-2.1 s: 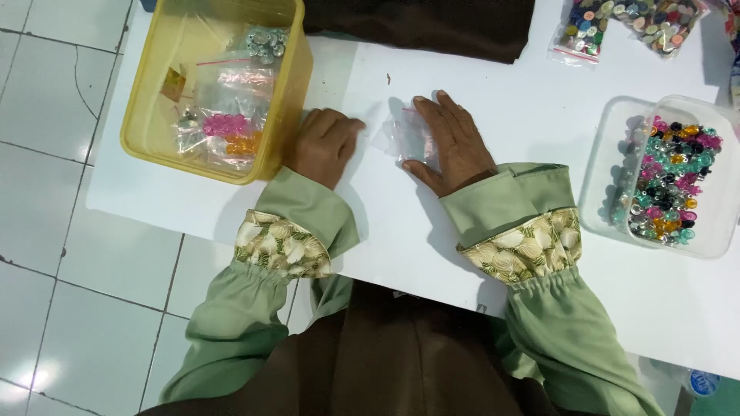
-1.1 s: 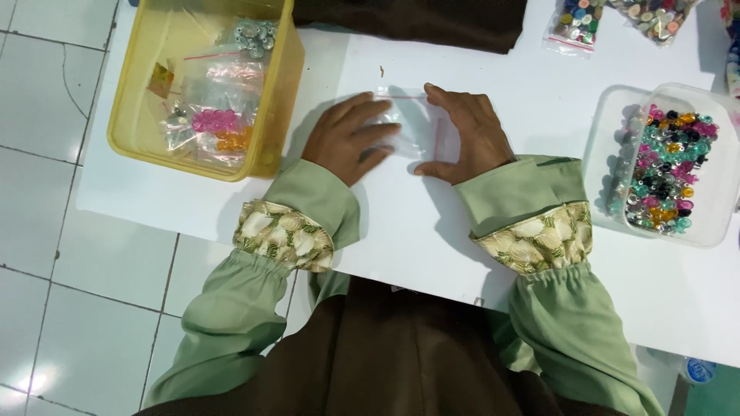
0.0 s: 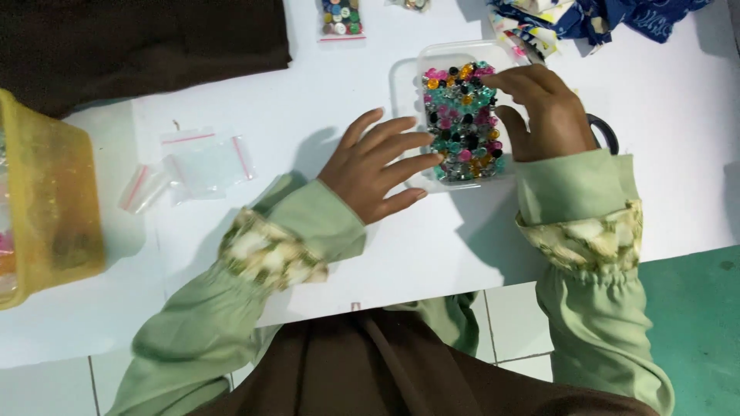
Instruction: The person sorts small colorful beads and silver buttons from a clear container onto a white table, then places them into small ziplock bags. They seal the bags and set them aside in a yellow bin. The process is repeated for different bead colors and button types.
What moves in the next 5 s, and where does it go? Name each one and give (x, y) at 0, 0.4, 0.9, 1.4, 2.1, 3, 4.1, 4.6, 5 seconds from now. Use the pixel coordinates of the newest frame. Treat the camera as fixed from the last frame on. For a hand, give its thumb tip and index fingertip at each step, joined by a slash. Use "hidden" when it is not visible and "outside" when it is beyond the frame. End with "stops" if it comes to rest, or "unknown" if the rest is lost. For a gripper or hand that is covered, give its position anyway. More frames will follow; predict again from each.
left hand: (426, 193)/(438, 158) (446, 184)/(434, 170) (440, 186)/(429, 169) (451, 119)/(461, 118) (452, 108)/(459, 95) (461, 98)/(481, 63) (452, 84)/(475, 56) (431, 95)/(456, 77) (434, 85)/(437, 101)
right hand: (501, 105)/(486, 77) (474, 117)/(450, 100) (451, 117)/(446, 110) (490, 83)/(474, 72) (471, 115)/(458, 118) (489, 99)/(488, 72) (505, 63)/(492, 59) (493, 91)/(476, 90) (483, 116)/(464, 108)

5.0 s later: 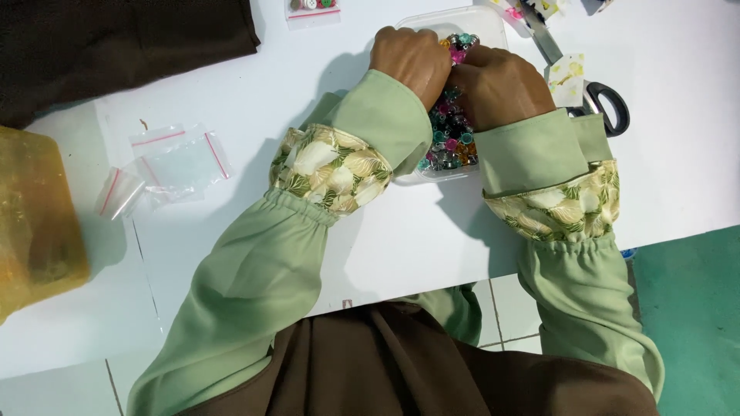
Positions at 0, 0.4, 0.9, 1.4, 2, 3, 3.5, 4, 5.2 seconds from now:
bunch of teal beads: hidden hidden (340, 192) (285, 179) (304, 174) hidden hidden hidden (279, 173)
left hand: (420, 61)/(425, 79) (431, 79)/(428, 78) (330, 168)/(328, 157) (308, 195)/(296, 138) (346, 166)/(347, 124) (427, 73)/(446, 71) (424, 63)/(424, 81) (426, 76)/(425, 73) (261, 170)/(251, 124)
right hand: (474, 95)/(453, 88) (472, 89)/(450, 81) (348, 185)/(341, 181) (316, 173)/(306, 160) (479, 82)/(471, 65) (469, 97)/(464, 79) (465, 74)/(464, 74) (459, 79)/(454, 63) (293, 190)/(275, 138)

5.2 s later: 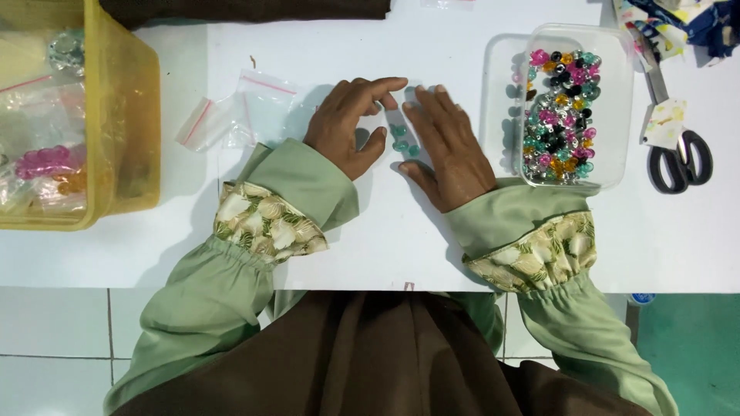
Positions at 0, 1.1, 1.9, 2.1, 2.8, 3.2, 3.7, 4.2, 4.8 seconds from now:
clear ziplock bag with red strip: hidden (296, 121) (312, 151) (311, 144) (389, 126) (382, 123) (372, 126) (372, 135) (366, 136)
clear ziplock bag with red strip: (264, 122) (252, 141) hidden hidden (259, 122) stops
left hand: (381, 133)/(401, 84) (238, 183)/(217, 146) (263, 167)/(263, 159) (259, 154)/(263, 151) (381, 138)/(383, 116) (377, 128)/(374, 125) (385, 138)/(370, 121) (396, 164)/(391, 112) (389, 172)/(389, 122)
right hand: (401, 161)/(404, 105) (271, 178)/(247, 138) (287, 172)/(285, 164) (308, 170)/(310, 160) (404, 122)/(421, 92) (416, 120)/(422, 103) (375, 144)/(383, 137) (378, 159)/(378, 135) (365, 179)/(370, 146)

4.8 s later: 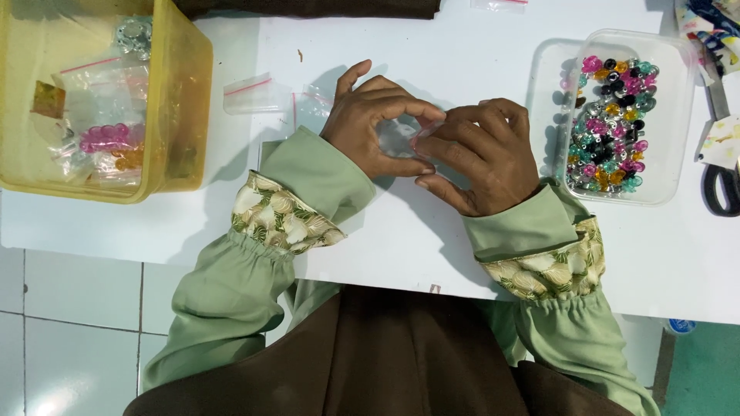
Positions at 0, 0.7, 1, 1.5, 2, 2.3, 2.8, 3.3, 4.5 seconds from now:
clear ziplock bag with red strip: (407, 135) (407, 120) (413, 126) (415, 129) (414, 137) (418, 133) (412, 124) (409, 122) (415, 130)
bunch of teal beads: (449, 145) (449, 145) (450, 145) (463, 140) (429, 146) (426, 142) (404, 153) (400, 152) hidden
left hand: (433, 172)/(437, 121) (432, 149)/(430, 95) (438, 157)/(440, 101) (438, 160)/(441, 103) (442, 171)/(443, 107) (439, 162)/(445, 107) (410, 126)/(427, 84) (412, 124)/(425, 83) (434, 157)/(441, 104)
right hand: (412, 176)/(419, 144) (456, 157)/(459, 109) (463, 141)/(453, 130) (480, 131)/(472, 119) (434, 133)/(428, 135) (478, 126)/(467, 129) (483, 165)/(468, 152) (450, 152)/(439, 143) (439, 117)/(421, 116)

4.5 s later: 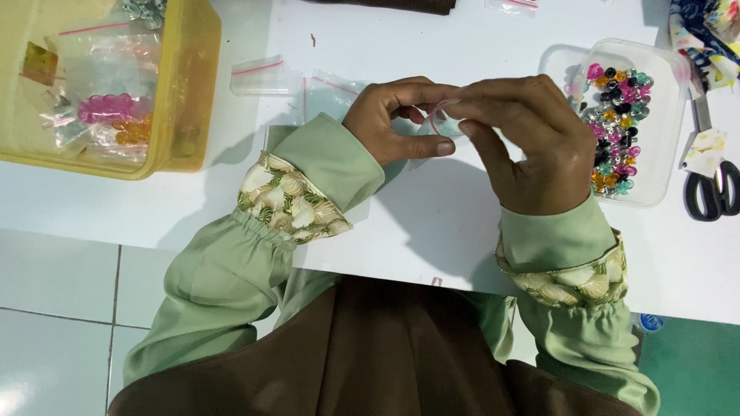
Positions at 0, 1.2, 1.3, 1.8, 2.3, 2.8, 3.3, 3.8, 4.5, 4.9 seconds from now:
clear ziplock bag with red strip: (435, 121) (431, 112) (429, 111) (460, 99) (468, 105) (471, 106) (447, 118) (445, 114) (448, 117) (460, 102)
bunch of teal beads: hidden (412, 110) (407, 111) (439, 117) (458, 135) (456, 134) (437, 135) (436, 126) (438, 130) (449, 126)
left hand: (452, 148)/(463, 97) (458, 141)/(458, 82) (458, 136)/(454, 79) (446, 111)/(442, 41) (451, 127)/(457, 113) (452, 148)/(459, 123) (444, 100)/(448, 92) (443, 99)/(445, 95) (443, 100)/(447, 100) (439, 92)/(439, 47)
right hand: (468, 107)/(452, 104) (462, 108)/(466, 101) (462, 109)/(468, 100) (489, 95)/(485, 94) (501, 88)/(499, 81) (511, 86)/(526, 61) (470, 107)/(476, 90) (469, 106)/(472, 103) (471, 109)/(473, 109) (479, 100)/(476, 104)

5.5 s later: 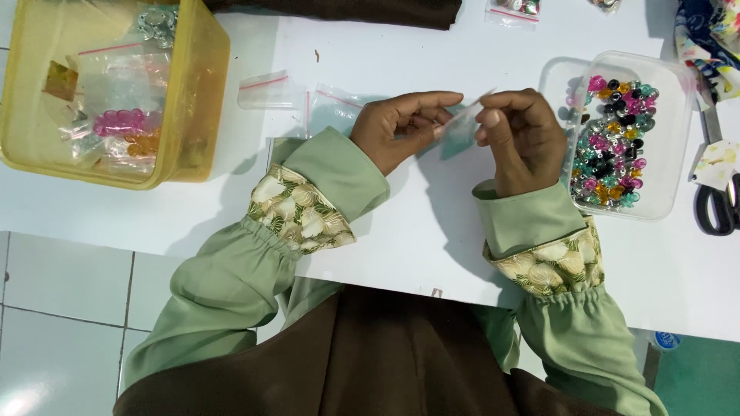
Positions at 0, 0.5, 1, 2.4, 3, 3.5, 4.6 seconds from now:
clear ziplock bag with red strip: (460, 127) (457, 127) (446, 142) (78, 82) (161, 112) hidden hidden
bunch of teal beads: (456, 143) (456, 152) (442, 160) (72, 82) (154, 110) hidden hidden
left hand: (441, 129)/(454, 98) (449, 135)/(457, 104) (440, 121)/(444, 119) (109, 132)/(117, 106) (190, 198)/(185, 102) (601, 124)/(617, 124) (567, 107)/(583, 124)
right hand: (492, 113)/(486, 104) (460, 123)/(475, 99) (476, 118)/(474, 116) (183, 106)/(134, 88) (443, 206)/(438, 160) (633, 121)/(622, 128) (640, 121)/(633, 131)

